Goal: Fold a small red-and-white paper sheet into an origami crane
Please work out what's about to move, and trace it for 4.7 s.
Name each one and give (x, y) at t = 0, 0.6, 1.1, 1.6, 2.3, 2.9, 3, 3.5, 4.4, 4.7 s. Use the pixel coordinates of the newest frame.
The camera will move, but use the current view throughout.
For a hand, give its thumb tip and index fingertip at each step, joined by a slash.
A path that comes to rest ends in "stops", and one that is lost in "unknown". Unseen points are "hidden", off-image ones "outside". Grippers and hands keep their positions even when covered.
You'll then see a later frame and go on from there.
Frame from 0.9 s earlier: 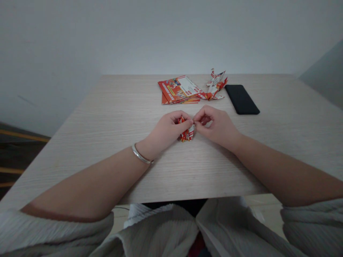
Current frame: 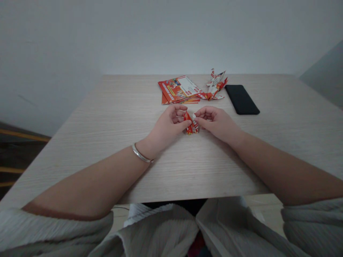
red-and-white origami crane: (191, 124) (191, 116) (190, 115) (192, 118) stops
left hand: (191, 124)/(186, 111) (193, 125)/(190, 116) (191, 123)/(186, 118) (192, 124)/(188, 117) (189, 123)/(188, 121) (193, 117)/(190, 121) (191, 117)/(190, 121) (187, 117)/(181, 118) (188, 120)/(183, 122) (189, 118)/(183, 121)

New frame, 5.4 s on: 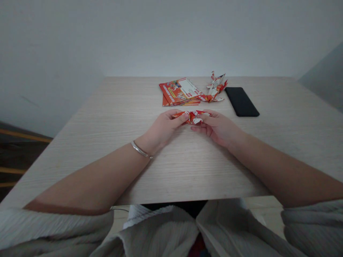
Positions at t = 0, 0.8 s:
left hand: (193, 115)/(190, 117) (186, 110)/(183, 117)

